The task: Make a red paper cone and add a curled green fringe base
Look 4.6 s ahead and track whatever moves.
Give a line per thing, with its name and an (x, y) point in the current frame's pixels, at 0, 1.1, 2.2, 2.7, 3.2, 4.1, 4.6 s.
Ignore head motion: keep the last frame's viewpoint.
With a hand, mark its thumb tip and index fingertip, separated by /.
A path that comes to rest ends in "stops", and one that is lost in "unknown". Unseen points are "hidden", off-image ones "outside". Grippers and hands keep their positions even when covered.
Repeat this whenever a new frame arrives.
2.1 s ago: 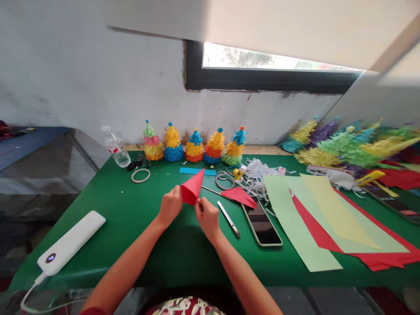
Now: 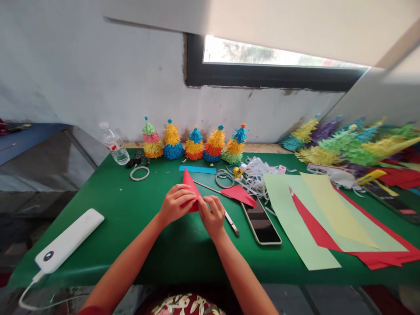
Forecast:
red paper cone: (190, 191) (192, 192) (190, 192) (192, 193) (174, 191) (178, 195) (178, 196)
left hand: (193, 200)/(197, 198) (191, 201)/(196, 200) (190, 201)/(196, 200) (192, 199)/(190, 184) (177, 184)/(174, 174) (173, 195)/(181, 178) (189, 189)/(189, 174)
right hand: (200, 201)/(196, 198) (198, 202)/(192, 198) (199, 201)/(193, 197) (205, 199)/(199, 196) (193, 204)/(189, 203) (198, 205)/(192, 197) (187, 211)/(189, 191)

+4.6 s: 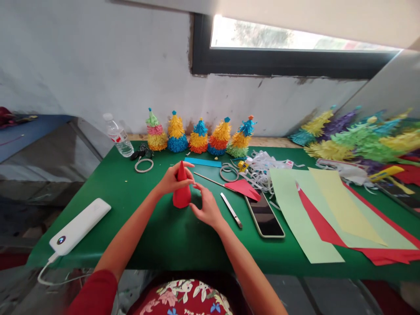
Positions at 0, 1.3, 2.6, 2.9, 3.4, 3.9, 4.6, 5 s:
red paper cone: (182, 188) (179, 189) (179, 190) (179, 190) (179, 191) (167, 157) (173, 149) (172, 148)
left hand: (193, 182)/(193, 167) (188, 183)/(186, 181) (181, 189)/(186, 171) (164, 174)/(177, 166) (187, 199)/(189, 178) (176, 159)/(171, 151) (181, 152)/(176, 146) (174, 155)/(167, 145)
right hand: (190, 203)/(193, 183) (196, 203)/(190, 183) (186, 210)/(189, 181) (188, 208)/(191, 181) (196, 208)/(189, 196) (199, 203)/(197, 188) (203, 197)/(199, 187) (206, 194)/(201, 194)

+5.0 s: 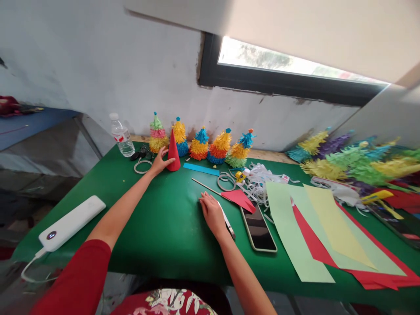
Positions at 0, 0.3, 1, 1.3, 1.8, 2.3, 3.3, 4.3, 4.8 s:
long light green paper strip: (293, 232) (293, 232) (293, 232) (293, 232) (290, 220) (256, 222) (177, 226) stops
left hand: (174, 160)/(169, 149) (170, 178)/(171, 180) (182, 207)/(181, 207) (182, 207)/(181, 208) (182, 208)/(181, 208) (183, 206)/(182, 207) (156, 223)/(161, 213) (144, 221)/(142, 223) (144, 214)/(139, 220)
right hand: (202, 201)/(197, 201) (202, 203)/(198, 204) (204, 207)/(200, 207) (254, 223)/(254, 221) (285, 229)/(285, 226) unknown

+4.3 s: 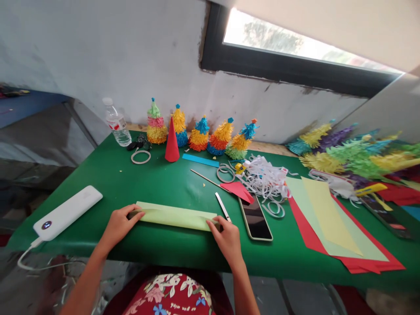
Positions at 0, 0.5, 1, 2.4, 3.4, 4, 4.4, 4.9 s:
slim silver craft knife: (223, 208) (223, 208) (223, 208) (223, 208) (223, 208) (213, 193) (213, 175) (219, 181)
left hand: (143, 211)/(141, 213) (142, 204)/(137, 210) (143, 205)/(146, 200) (152, 215)/(144, 198) (176, 172)/(176, 167) (189, 189)/(191, 177) (191, 184)/(192, 174) (190, 183)/(187, 166)
right hand: (209, 220)/(211, 224) (209, 213)/(214, 223) (212, 214)/(216, 219) (205, 240)/(197, 224) (187, 270)/(176, 263) (207, 208)/(202, 194) (207, 182)/(204, 174) (242, 164)/(244, 166)

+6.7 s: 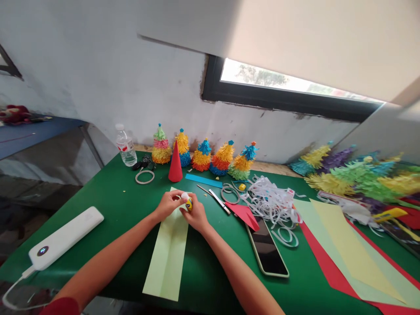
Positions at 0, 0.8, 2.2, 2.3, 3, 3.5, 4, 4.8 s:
long light green paper strip: (169, 245) (171, 244) (177, 243) stops
yellow glue stick: (187, 202) (203, 190) (194, 187) (195, 187) (193, 199) (192, 210) (189, 224) (188, 261)
left hand: (188, 199)/(188, 196) (186, 218)/(189, 204) (189, 208)/(190, 196) stops
right hand: (182, 207)/(184, 197) (203, 190)/(206, 188) (192, 187)/(192, 182) (192, 188)/(192, 182) (191, 200)/(193, 196) (191, 211)/(191, 207) (189, 226)/(189, 222) (189, 265)/(188, 261)

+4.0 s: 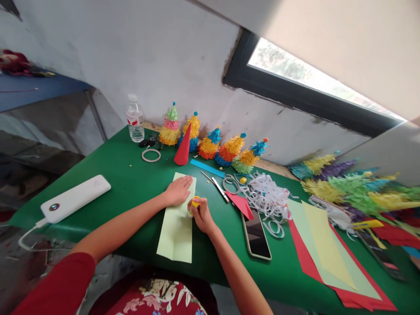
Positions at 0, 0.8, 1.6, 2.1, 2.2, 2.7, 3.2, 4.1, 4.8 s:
long light green paper strip: (178, 218) (176, 218) (176, 218) (174, 217) (175, 216) (175, 218) (175, 218) (176, 213) (185, 226)
yellow glue stick: (194, 205) (191, 235) (215, 261) (244, 234) (245, 231) (256, 177) (240, 166) stops
left hand: (190, 191)/(193, 180) (189, 191)/(192, 180) (190, 191)/(192, 180) (167, 179)/(182, 179) (169, 180)/(183, 179) (169, 175)/(179, 172) (179, 177)/(180, 170) (174, 175)/(180, 176) (148, 217)/(150, 219)
right hand: (193, 206)/(193, 203) (190, 239)/(190, 235) (222, 261)/(220, 248) (248, 238)/(241, 234) (246, 234)/(240, 227) (252, 175)/(256, 176) (235, 169)/(237, 166) (156, 256)/(162, 230) (217, 250)/(217, 238)

